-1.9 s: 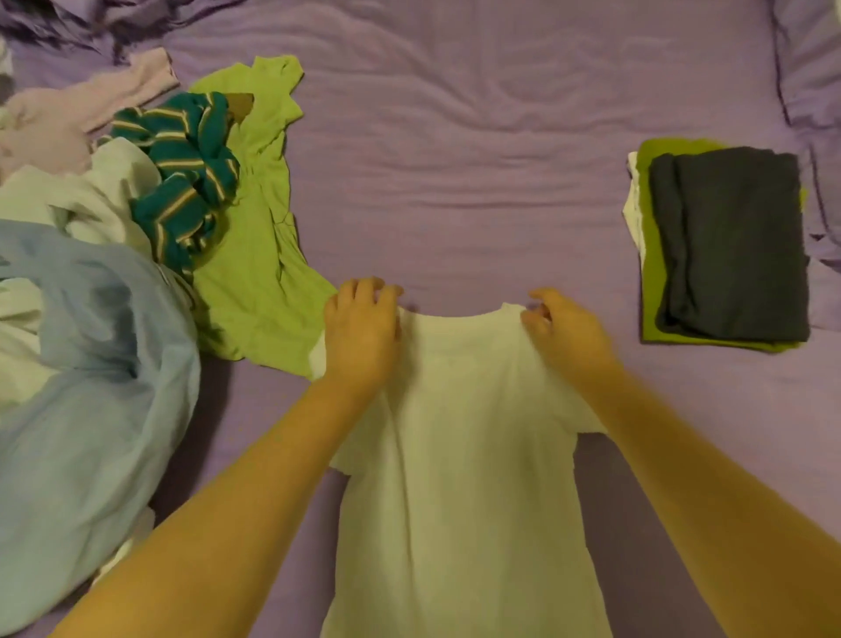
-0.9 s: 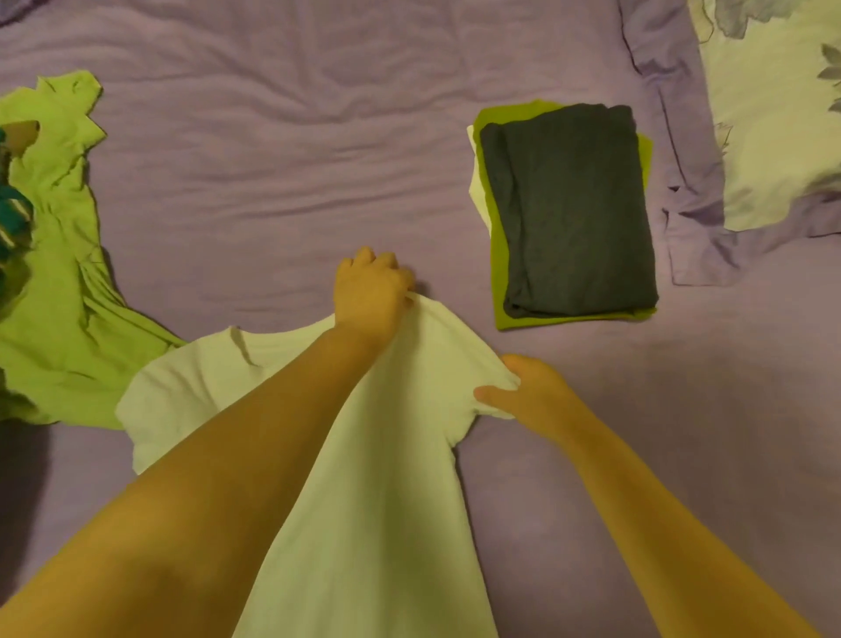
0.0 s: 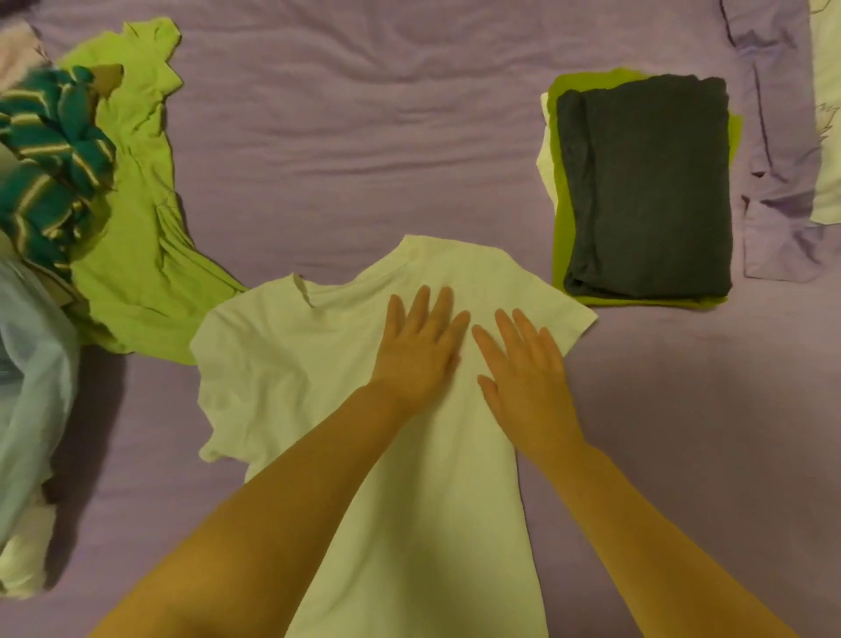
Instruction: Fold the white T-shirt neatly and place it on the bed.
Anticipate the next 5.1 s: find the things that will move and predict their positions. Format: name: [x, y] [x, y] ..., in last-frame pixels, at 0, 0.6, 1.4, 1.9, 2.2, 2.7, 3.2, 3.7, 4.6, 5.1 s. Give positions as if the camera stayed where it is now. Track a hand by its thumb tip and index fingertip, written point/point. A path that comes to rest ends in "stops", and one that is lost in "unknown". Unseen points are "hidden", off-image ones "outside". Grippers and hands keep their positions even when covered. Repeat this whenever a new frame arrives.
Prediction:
white T-shirt: [401, 474] [352, 474] [312, 464] [344, 467] [360, 452] [364, 468] [367, 494] [344, 534] [360, 482] [364, 490]
left hand: [459, 348]/[462, 299] [233, 341]/[198, 309] [124, 323]/[124, 346] [265, 409]/[265, 362] [326, 519]/[319, 463] outside/[304, 577] outside outside outside/[478, 595] [475, 624]/[412, 555]
right hand: [478, 376]/[481, 324] [263, 336]/[254, 297] [213, 318]/[202, 281] [280, 418]/[296, 369] [348, 509]/[380, 466] [462, 634]/[446, 569] outside outside [508, 626]/[525, 568] [530, 632]/[519, 582]

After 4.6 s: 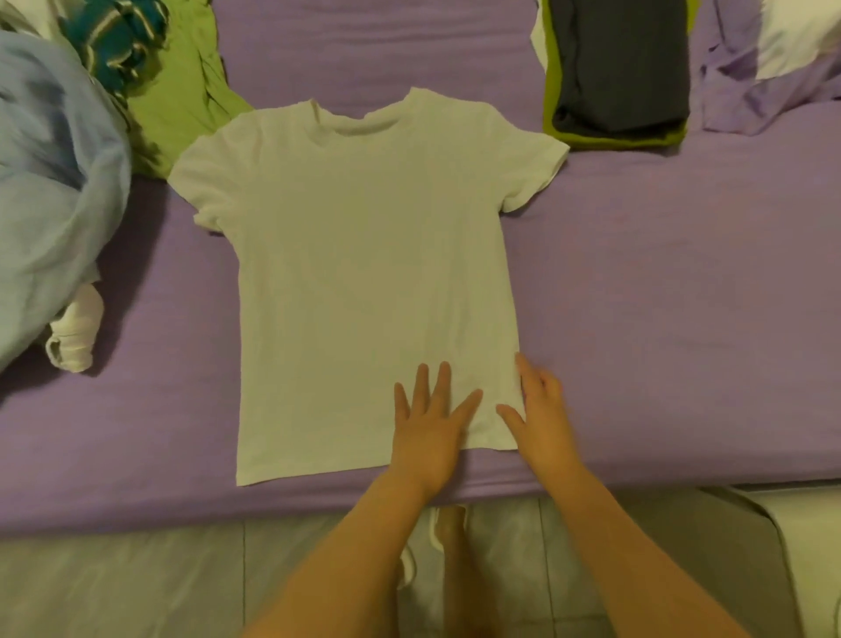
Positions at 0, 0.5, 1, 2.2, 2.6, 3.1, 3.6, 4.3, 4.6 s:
white T-shirt: [374, 283] [379, 276] [379, 282] [370, 250] [375, 240] [375, 242] [377, 259] [356, 242] [343, 233]
left hand: [455, 422]/[476, 382] [474, 389]/[420, 339] [476, 410]/[443, 335] [487, 189]/[490, 131] [492, 189]/[480, 121] [427, 157]/[427, 118] [381, 198]/[385, 174] [209, 183]/[159, 169] [205, 170]/[190, 179]
right hand: [502, 399]/[517, 355] [521, 400]/[511, 364] [509, 388]/[501, 344] [509, 171]/[541, 139] [520, 161]/[532, 126] [480, 184]/[464, 153] [413, 173]/[426, 165] [231, 210]/[232, 141] [236, 205]/[264, 147]

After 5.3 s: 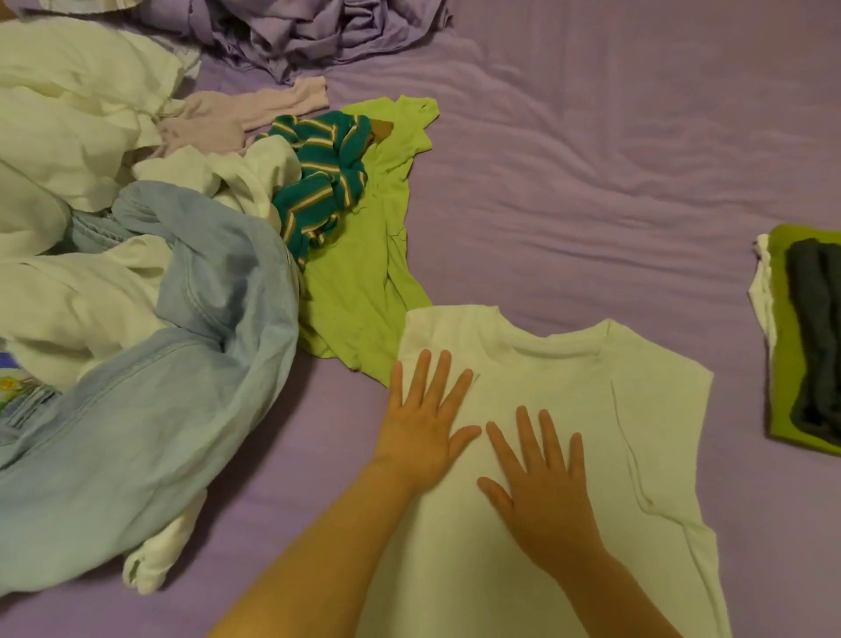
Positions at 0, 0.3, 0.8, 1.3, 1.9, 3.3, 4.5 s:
white T-shirt: [539, 539] [541, 537] [540, 572] [537, 562] [561, 561] [543, 451] [556, 432]
left hand: [476, 422]/[464, 366] [479, 434]/[464, 378] outside outside [479, 624]/[490, 583] [494, 459]/[469, 428] [552, 408]/[537, 351]
right hand: [481, 469]/[499, 440] [498, 487]/[513, 457] outside outside [627, 637]/[619, 613] [528, 373]/[529, 367] [613, 442]/[617, 375]

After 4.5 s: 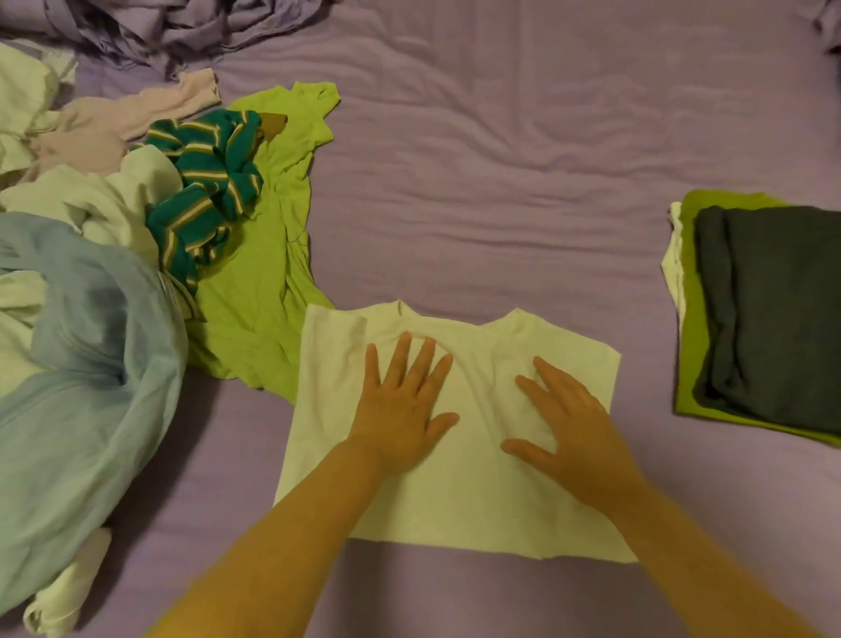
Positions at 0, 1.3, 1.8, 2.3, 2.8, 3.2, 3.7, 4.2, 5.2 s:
white T-shirt: [457, 434] [480, 448] [481, 453] [473, 459] [459, 462] [431, 475] [421, 472] [427, 473] [566, 468]
left hand: [455, 410]/[443, 351] [560, 506]/[551, 443] [531, 531]/[519, 456] [454, 498]/[433, 440] [294, 497]/[276, 464] [307, 497]/[289, 493] [306, 454]/[303, 457] [338, 462]/[331, 423] [609, 535]/[618, 484]
right hand: [507, 442]/[517, 371] [580, 498]/[621, 448] [664, 525]/[657, 495] [509, 526]/[499, 474] [380, 502]/[374, 457] [358, 490]/[354, 442] [357, 476]/[372, 420] [331, 367]/[353, 333] [596, 383]/[591, 317]

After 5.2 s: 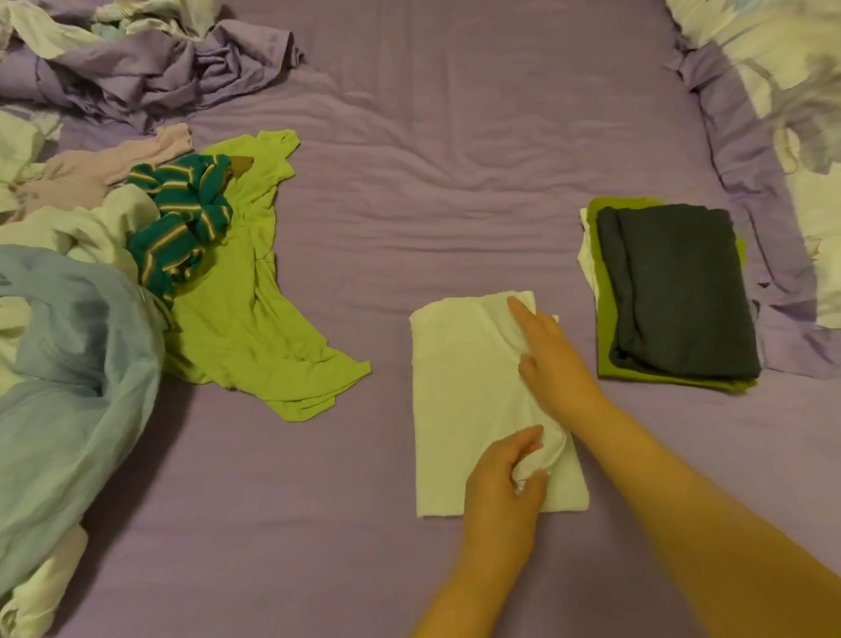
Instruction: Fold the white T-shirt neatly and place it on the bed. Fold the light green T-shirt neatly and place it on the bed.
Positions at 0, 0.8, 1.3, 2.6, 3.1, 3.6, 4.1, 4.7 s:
white T-shirt: [490, 405] [494, 410] [607, 307] [694, 292] [666, 296] stops
light green T-shirt: [236, 289] [236, 289] [236, 289] [236, 289] [235, 297] [251, 307] [214, 228] outside
left hand: [537, 467]/[539, 421] [458, 369]/[463, 372] [569, 240]/[576, 235] [519, 314]/[502, 285] [288, 369]/[286, 349] [238, 378]/[247, 356] [173, 240]/[162, 254] unknown
right hand: [525, 351]/[514, 296] [538, 371]/[534, 355] [700, 244]/[698, 207] [624, 294]/[625, 262] [374, 334]/[371, 295] [299, 386]/[305, 337] [264, 210]/[247, 193] unknown

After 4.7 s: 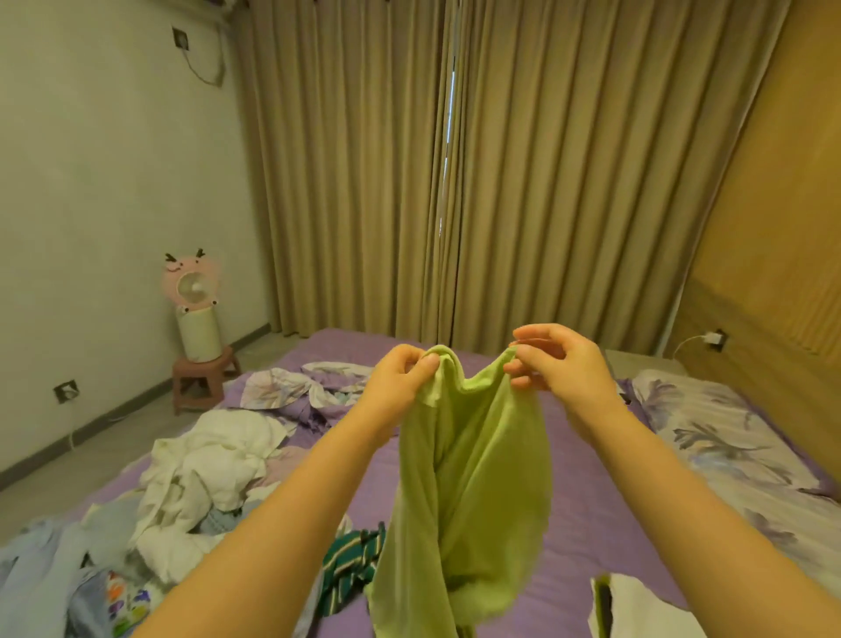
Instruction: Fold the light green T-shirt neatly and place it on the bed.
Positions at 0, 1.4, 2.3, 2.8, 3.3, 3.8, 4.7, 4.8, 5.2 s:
light green T-shirt: [467, 493] outside outside [389, 629] [391, 625] outside outside outside outside
left hand: [436, 354]/[433, 363] [418, 508]/[421, 431] [431, 529]/[412, 474] [434, 395]/[440, 416] [372, 485]/[403, 480] [419, 480]/[422, 478] [458, 464]/[459, 481] [453, 490]/[451, 485] [404, 486]/[401, 487]
right hand: [517, 351]/[513, 341] [416, 412]/[415, 416] [430, 422]/[425, 430] [409, 494]/[400, 480] [449, 430]/[444, 442] [424, 502]/[416, 498] [435, 508]/[433, 459] [456, 486]/[452, 468] [463, 499]/[453, 467]

